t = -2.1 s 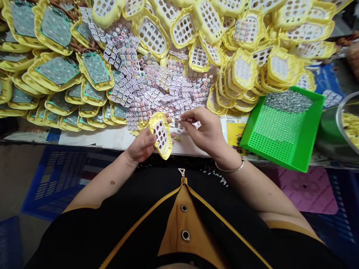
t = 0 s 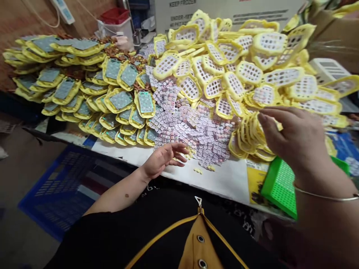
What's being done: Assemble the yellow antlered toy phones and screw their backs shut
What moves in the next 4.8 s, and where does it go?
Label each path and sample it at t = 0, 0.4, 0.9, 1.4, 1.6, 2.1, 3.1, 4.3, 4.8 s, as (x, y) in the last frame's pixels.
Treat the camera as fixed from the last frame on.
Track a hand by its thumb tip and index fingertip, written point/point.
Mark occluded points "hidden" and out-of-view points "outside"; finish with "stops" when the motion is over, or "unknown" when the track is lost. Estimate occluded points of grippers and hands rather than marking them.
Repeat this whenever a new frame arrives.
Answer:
yellow phone front shell with keypad: (247, 130) (271, 123) (271, 123) (271, 123) (271, 123) (271, 123) (228, 159) (230, 160) (236, 164)
yellow antlered phone back shell with circuit board: (145, 103) (144, 103) (144, 102) (163, 139) (170, 152) (202, 148) (224, 168) (228, 158) (232, 163)
left hand: (174, 151)/(186, 147) (152, 146)/(151, 138) (137, 126)/(138, 126) (154, 121)/(166, 120) (161, 127)/(180, 133) (196, 118)/(216, 134) (230, 140)/(233, 149) (265, 166)/(233, 147) (266, 164)/(229, 144)
right hand: (255, 119)/(247, 116) (148, 117)/(144, 109) (145, 111)/(139, 100) (175, 166)/(163, 153) (196, 178)/(188, 167) (270, 138)/(260, 136) (251, 162)/(229, 149) (228, 173)/(216, 150) (240, 180)/(216, 158)

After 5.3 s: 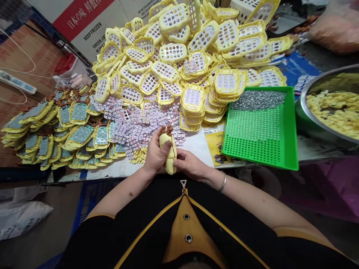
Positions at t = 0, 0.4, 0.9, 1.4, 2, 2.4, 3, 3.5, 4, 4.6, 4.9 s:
yellow phone front shell with keypad: (173, 152) (170, 153) (169, 161) (173, 151) (173, 157) (173, 163) (172, 157) (174, 157) (176, 152) (172, 140) (171, 145)
yellow antlered phone back shell with circuit board: (168, 153) (166, 153) (174, 158) (171, 154) (172, 159) (174, 161) (171, 158) (173, 159) (175, 154) (171, 142) (169, 147)
left hand: (172, 142)/(168, 127) (177, 149)/(165, 127) (170, 152)/(171, 133) (170, 157)/(169, 146) (177, 165)/(178, 151) (177, 163)/(177, 146) (174, 164)/(176, 146) (175, 166)/(174, 155) (179, 165)/(176, 151) (173, 141)/(167, 126) (174, 146)/(169, 127)
right hand: (172, 163)/(163, 156) (172, 163)/(165, 155) (178, 167)/(168, 165) (174, 162)/(172, 156) (177, 164)/(171, 155) (185, 148)/(178, 147) (177, 158)/(172, 147) (176, 162)/(173, 157) (177, 157)/(174, 153) (175, 146)/(169, 137) (173, 148)/(164, 134)

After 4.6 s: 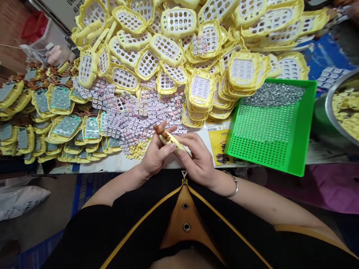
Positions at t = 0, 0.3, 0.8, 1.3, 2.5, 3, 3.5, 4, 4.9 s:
yellow phone front shell with keypad: (174, 141) (172, 147) (179, 156) (177, 151) (176, 143) (174, 155) (171, 164) (168, 163) (167, 159)
yellow antlered phone back shell with circuit board: (173, 143) (170, 148) (177, 159) (175, 152) (175, 139) (174, 153) (171, 163) (168, 161) (166, 156)
left hand: (175, 144)/(168, 122) (176, 149)/(170, 123) (178, 147)/(176, 133) (179, 151)/(174, 138) (175, 154)/(175, 137) (174, 162)/(176, 150) (170, 170)/(176, 158) (167, 170)/(169, 156) (162, 159)/(164, 150)
right hand: (177, 149)/(171, 139) (175, 152)/(165, 134) (178, 153)/(166, 135) (173, 160)/(173, 138) (186, 144)/(185, 125) (176, 160)/(183, 149) (174, 169)/(170, 159) (175, 166)/(174, 159) (171, 160)/(174, 154)

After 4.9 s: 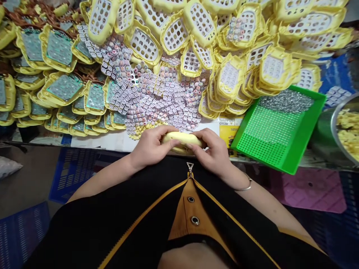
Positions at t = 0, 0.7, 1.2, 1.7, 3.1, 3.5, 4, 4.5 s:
yellow phone front shell with keypad: (182, 142) (189, 137) (185, 145) (186, 131) (179, 113) (182, 118) (180, 122) (182, 122)
yellow antlered phone back shell with circuit board: (182, 138) (189, 135) (185, 143) (188, 133) (183, 113) (181, 119) (179, 122) (185, 119)
left hand: (181, 140)/(180, 132) (187, 148)/(190, 125) (189, 152)/(192, 141) (192, 145)/(191, 127) (195, 118)/(181, 115) (182, 112)/(180, 112) (179, 114)/(179, 116) (180, 120)/(180, 113)
right hand: (187, 143)/(189, 138) (193, 143)/(198, 133) (191, 149)/(189, 138) (193, 140)/(190, 127) (181, 132)/(179, 116) (195, 129)/(187, 134) (195, 125)/(182, 133) (184, 139)/(184, 124)

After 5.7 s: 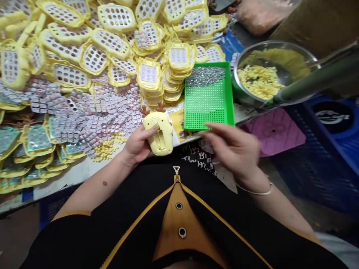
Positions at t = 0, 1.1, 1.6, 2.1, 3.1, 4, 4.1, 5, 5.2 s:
yellow phone front shell with keypad: hidden hidden (282, 112) (277, 144) (261, 134) hidden hidden hidden hidden
yellow antlered phone back shell with circuit board: (158, 134) (206, 111) (284, 109) (278, 142) (263, 131) (188, 134) (185, 134) stops
steel bowl of small yellow parts: (272, 72) (272, 72) hidden hidden (247, 25) stops
grey electric screwdriver: (320, 82) outside outside outside outside (356, 61) (338, 56) (334, 84) (332, 86)
left hand: (161, 125)/(164, 122) (223, 102)/(220, 101) (289, 126)/(299, 107) (280, 160)/(299, 142) (273, 151)/(282, 132) (202, 125)/(198, 128) (199, 122)/(195, 123) (204, 129)/(199, 132) (200, 131)/(197, 132)
right hand: (200, 135)/(201, 120) outside/(324, 54) unknown

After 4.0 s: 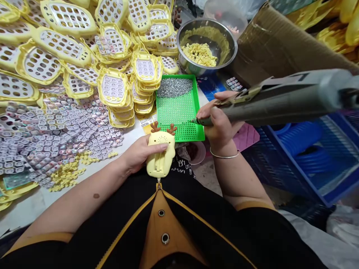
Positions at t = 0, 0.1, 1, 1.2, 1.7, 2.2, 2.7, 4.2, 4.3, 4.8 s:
yellow antlered phone back shell with circuit board: (161, 153) (158, 153) (159, 154) (157, 153) (153, 153) (149, 159) (149, 158) (144, 146) stops
grey electric screwdriver: (280, 99) (269, 92) (265, 134) (262, 145) (244, 153) (221, 167) (204, 159) (244, 113) (243, 110) (241, 108)
left hand: (172, 145)/(171, 144) (169, 141)/(169, 138) (175, 149)/(171, 151) (172, 151)/(170, 150) (167, 152)/(167, 152) (155, 155)/(141, 124) (156, 158)/(143, 128) (152, 140)/(150, 134) stops
right hand: (210, 108)/(214, 97) (205, 105)/(209, 96) (298, 133)/(262, 95) unknown

